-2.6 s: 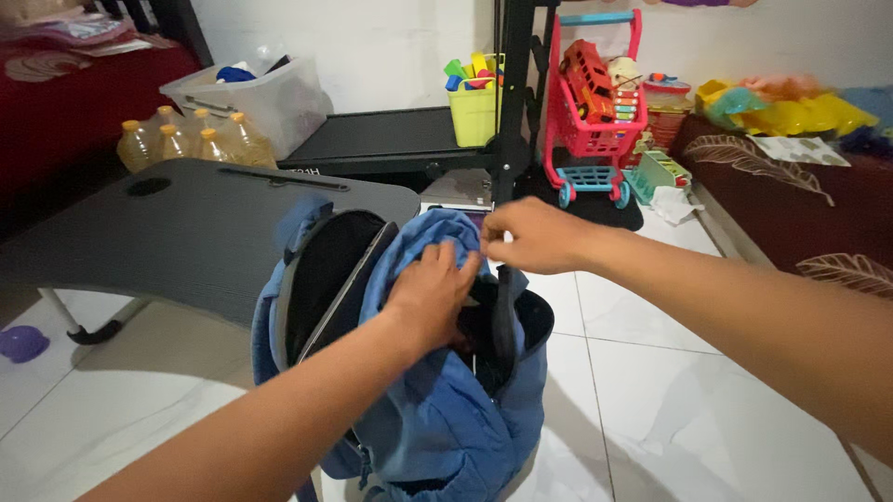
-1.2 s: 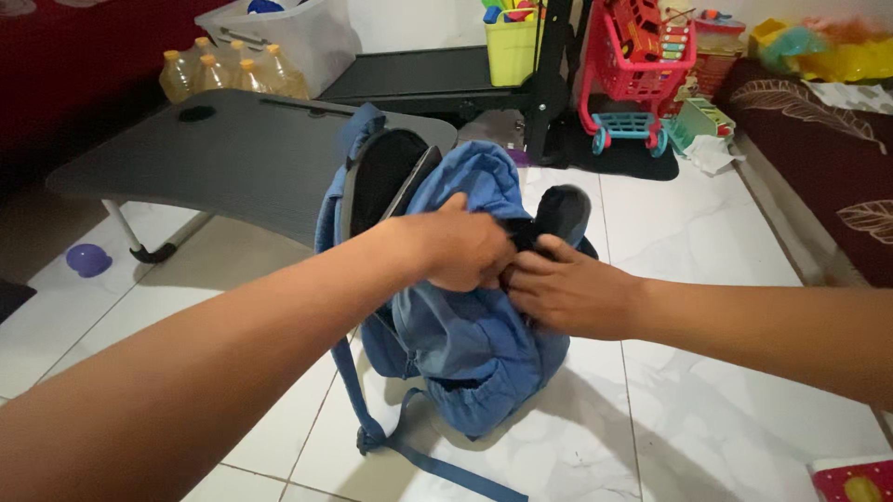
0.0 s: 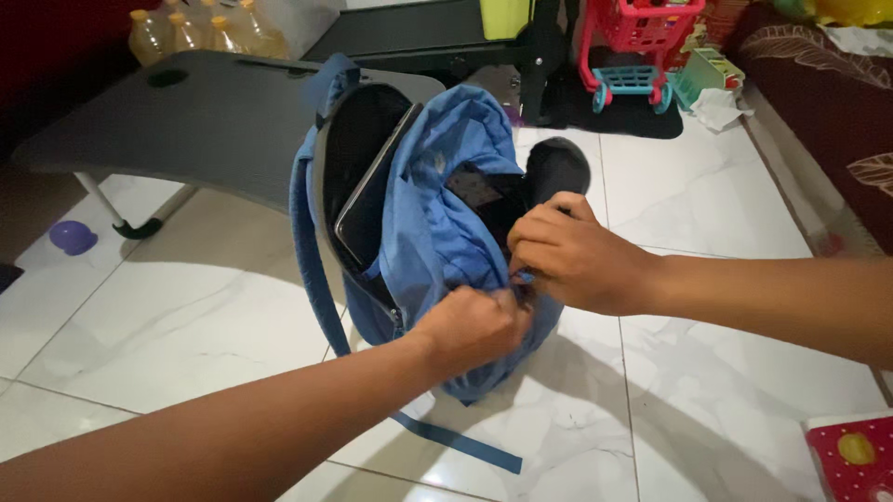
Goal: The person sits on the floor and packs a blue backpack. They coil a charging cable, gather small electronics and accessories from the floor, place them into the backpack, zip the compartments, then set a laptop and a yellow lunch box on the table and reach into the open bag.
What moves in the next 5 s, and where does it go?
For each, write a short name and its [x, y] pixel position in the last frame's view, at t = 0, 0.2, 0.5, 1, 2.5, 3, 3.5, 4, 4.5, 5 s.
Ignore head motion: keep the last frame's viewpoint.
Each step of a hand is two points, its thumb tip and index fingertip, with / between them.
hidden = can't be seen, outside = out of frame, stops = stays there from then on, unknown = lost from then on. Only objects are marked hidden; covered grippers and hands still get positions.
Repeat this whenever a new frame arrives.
blue backpack: [435, 244] [432, 242] [438, 239] [445, 259] [445, 229] [447, 251] [450, 264] [455, 254] [457, 255] [466, 253]
left hand: [506, 316]/[516, 300] [514, 328]/[509, 326] [522, 336]/[523, 330] [506, 176]/[483, 183] [482, 166]/[483, 170] [492, 184]/[488, 180] [535, 170]/[538, 152] [523, 174]/[553, 184] [540, 181]/[522, 174] [544, 183]/[533, 167]
right hand: [533, 287]/[519, 278] [522, 260]/[518, 247] [480, 163]/[494, 150] [496, 153]/[509, 153] [490, 154]/[495, 171] [511, 151]/[525, 160] [547, 203]/[545, 207] [569, 182]/[562, 175] [569, 180]/[562, 177] [567, 191]/[568, 194]

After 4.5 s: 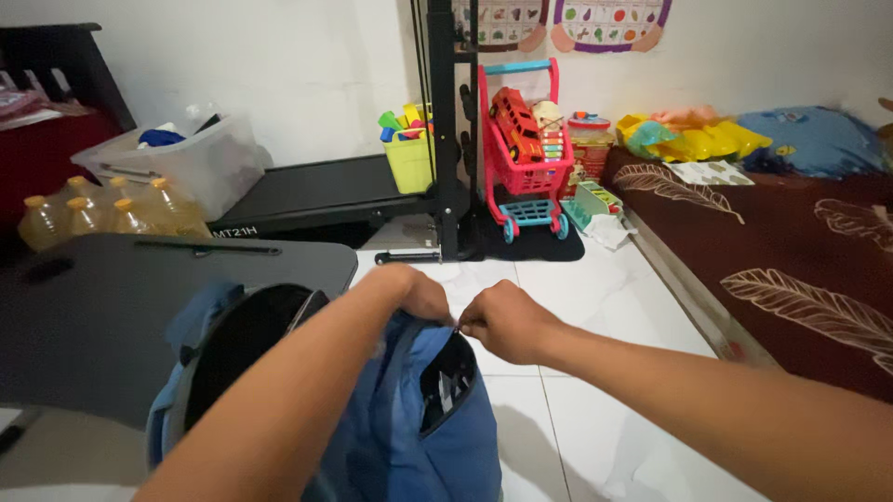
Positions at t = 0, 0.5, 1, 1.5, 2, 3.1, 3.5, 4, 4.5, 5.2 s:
blue backpack: [374, 418] [383, 415] [347, 419] [339, 415] [330, 437] [331, 445] [361, 451] [375, 426] [382, 431] [387, 404]
left hand: [448, 327]/[433, 319] [453, 328]/[442, 311] [461, 294]/[446, 292] [225, 328]/[215, 330] outside outside [283, 300]/[237, 287] [278, 262]/[268, 228] [295, 263]/[303, 253] [305, 263]/[304, 253]
right hand: [469, 330]/[464, 327] [467, 343]/[470, 345] [400, 455]/[441, 435] outside outside [220, 279]/[239, 270] [247, 256]/[256, 246] [319, 276]/[334, 287] [357, 321]/[363, 330] [378, 338]/[379, 344]

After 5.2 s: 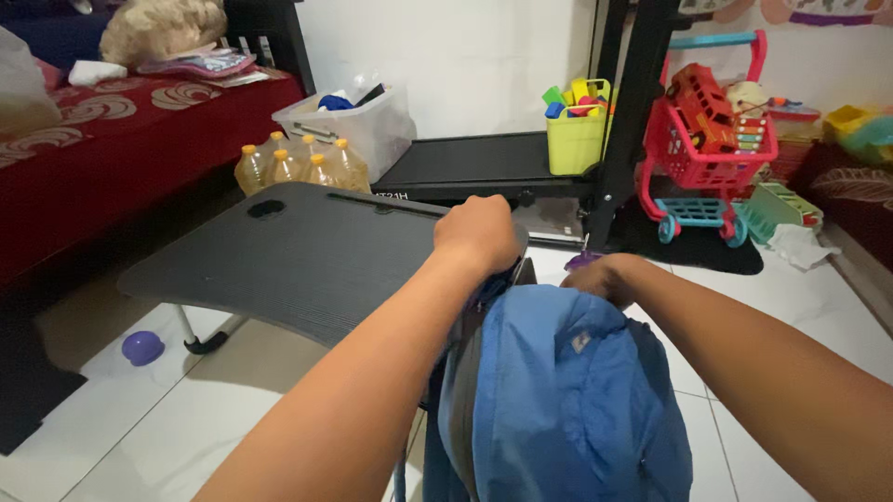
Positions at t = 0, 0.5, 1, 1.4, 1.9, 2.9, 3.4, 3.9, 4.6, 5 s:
blue backpack: [561, 397] [548, 392] [573, 379] [585, 382] [595, 427] [739, 378] [658, 242] [711, 290] [691, 357] [676, 389]
left hand: [502, 238]/[497, 228] [500, 245]/[512, 232] [525, 232]/[513, 225] [548, 255]/[564, 260] [556, 272]/[577, 251] [755, 376]/[649, 275] [550, 106]/[538, 88] [548, 191]/[532, 188] [699, 368]/[654, 329] [681, 375]/[609, 331]
right hand: [552, 326]/[545, 331] [547, 298]/[550, 303] [541, 229]/[549, 240] [559, 215]/[562, 227] [587, 250]/[581, 256] [680, 143]/[692, 143] unknown

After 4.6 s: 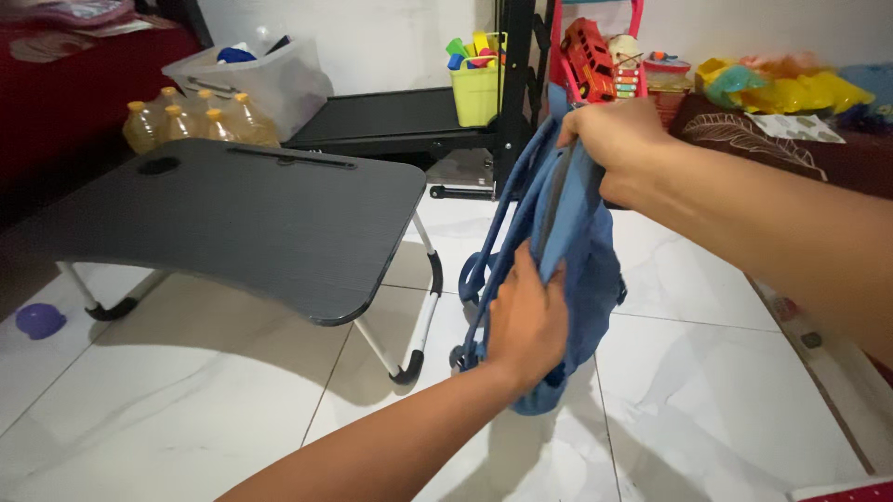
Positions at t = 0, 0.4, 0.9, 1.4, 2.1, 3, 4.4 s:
blue backpack: [558, 258] [546, 285] [516, 290] [490, 295] [484, 298] [482, 296] [473, 269]
left hand: [557, 261]/[529, 238] [543, 268]/[494, 244] [479, 235]/[430, 204] [415, 233]/[386, 222] [435, 247]/[412, 237] [388, 203]/[392, 194] [363, 186]/[369, 194]
right hand: [560, 136]/[570, 126] [505, 162]/[520, 161] [449, 180]/[482, 188] [413, 192]/[415, 172] [414, 188]/[424, 174] [417, 173]/[401, 172] [406, 175]/[403, 171]

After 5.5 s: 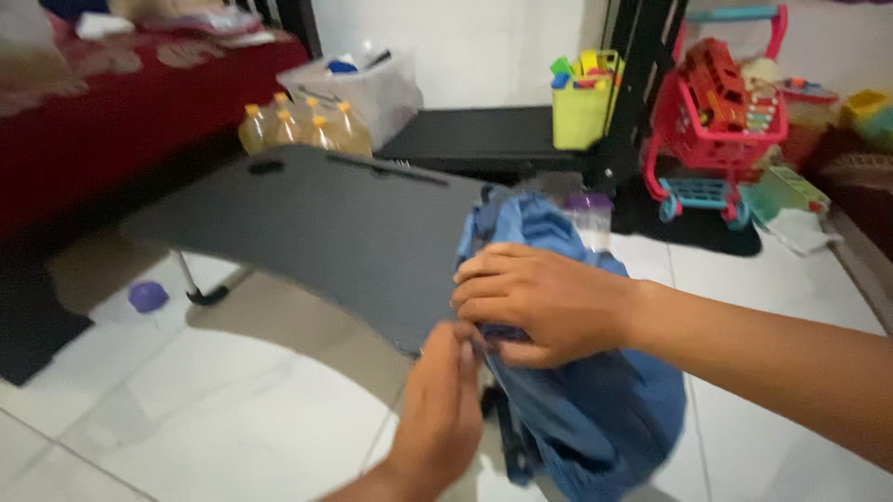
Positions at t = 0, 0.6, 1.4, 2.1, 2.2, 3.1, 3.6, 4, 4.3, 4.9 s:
blue backpack: [575, 356] [579, 352] [578, 357] [572, 343] [579, 339] [601, 331] [594, 347] [595, 355] [624, 370] [624, 370]
dark ASUS laptop: hidden [500, 314] [500, 314] [500, 314] [500, 314] [529, 224] [520, 262] [528, 278] [571, 280] [610, 177]
left hand: [466, 349]/[475, 346] [540, 461]/[555, 444] [538, 200]/[514, 181] [548, 171]/[548, 175] [568, 170]/[570, 177] [538, 281]/[551, 272] [517, 287]/[504, 268] [532, 286]/[519, 260] [565, 274]/[539, 257] [574, 203]/[554, 210]
right hand: [499, 341]/[474, 317] [522, 328]/[531, 310] [516, 184]/[525, 201] [538, 200]/[538, 207] [553, 224]/[555, 228] [569, 269]/[564, 274] [532, 275]/[506, 238] [530, 260]/[515, 248] [601, 262]/[559, 232] [617, 129]/[574, 71]

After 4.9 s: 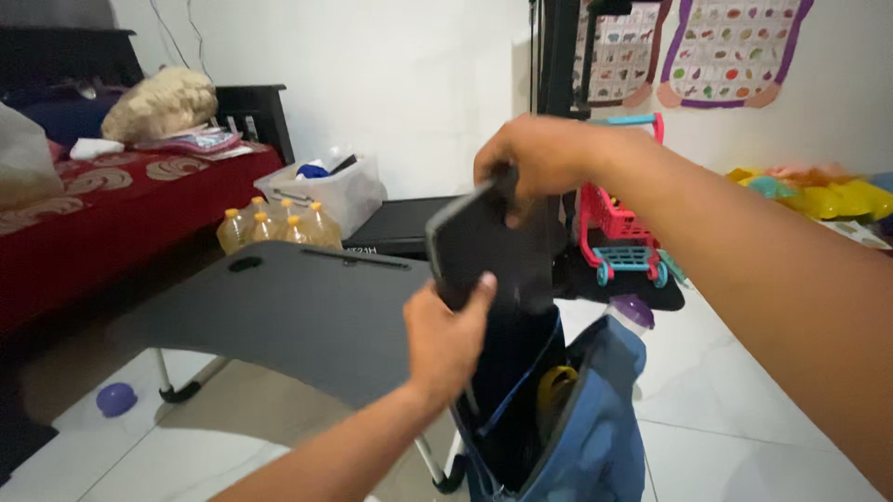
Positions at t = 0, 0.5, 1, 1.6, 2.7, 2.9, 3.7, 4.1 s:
blue backpack: [555, 411] [569, 408] [554, 327] stops
dark ASUS laptop: [495, 265] [429, 280] [354, 231] [286, 213] [268, 290] [274, 290] [245, 263] [257, 248]
left hand: [492, 280]/[481, 286] [393, 228]/[386, 246] [286, 202]/[289, 211] [221, 208]/[229, 215] [200, 293]/[211, 306] [225, 293]/[213, 315] [104, 241]/[184, 249] [171, 249]/[208, 255]
right hand: [518, 226]/[485, 188] [515, 348]/[537, 320] [456, 263]/[460, 282] [346, 230]/[429, 227] [327, 288]/[383, 285] [344, 287]/[389, 292] [326, 247]/[313, 261] [306, 249]/[309, 250]

